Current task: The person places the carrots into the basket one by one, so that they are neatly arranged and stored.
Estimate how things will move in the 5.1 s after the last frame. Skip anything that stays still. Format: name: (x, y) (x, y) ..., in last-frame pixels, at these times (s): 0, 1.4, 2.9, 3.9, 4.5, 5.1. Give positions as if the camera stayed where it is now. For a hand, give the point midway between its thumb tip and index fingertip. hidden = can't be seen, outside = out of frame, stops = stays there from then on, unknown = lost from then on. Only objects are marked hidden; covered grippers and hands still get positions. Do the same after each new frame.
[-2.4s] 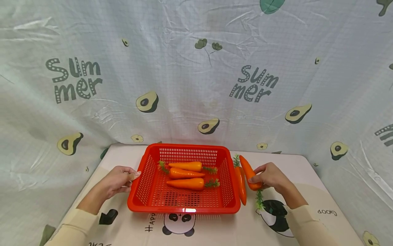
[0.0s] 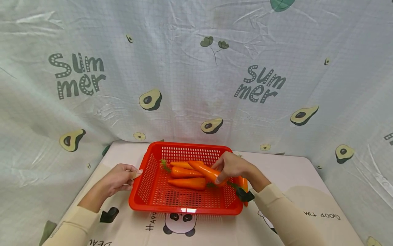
orange carrot with green top: (208, 173) (190, 188) (189, 192) stops
right hand: (210, 178) (194, 187) (194, 185) (236, 164) (244, 181) (241, 185)

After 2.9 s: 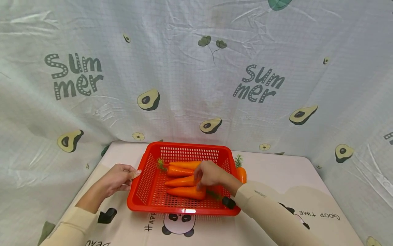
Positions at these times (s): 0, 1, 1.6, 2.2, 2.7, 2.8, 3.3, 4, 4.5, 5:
orange carrot with green top: (242, 176) (242, 176) (242, 176) (248, 184) (251, 176) (251, 175) (250, 169) (238, 167) (227, 169) (214, 174)
right hand: (193, 185) (235, 164) (243, 181) (240, 185) (243, 177) (244, 176) (242, 171) (231, 169) (220, 173) (209, 178)

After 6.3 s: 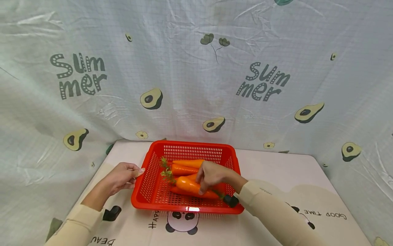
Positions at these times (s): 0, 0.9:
orange carrot with green top: (193, 187) (190, 196)

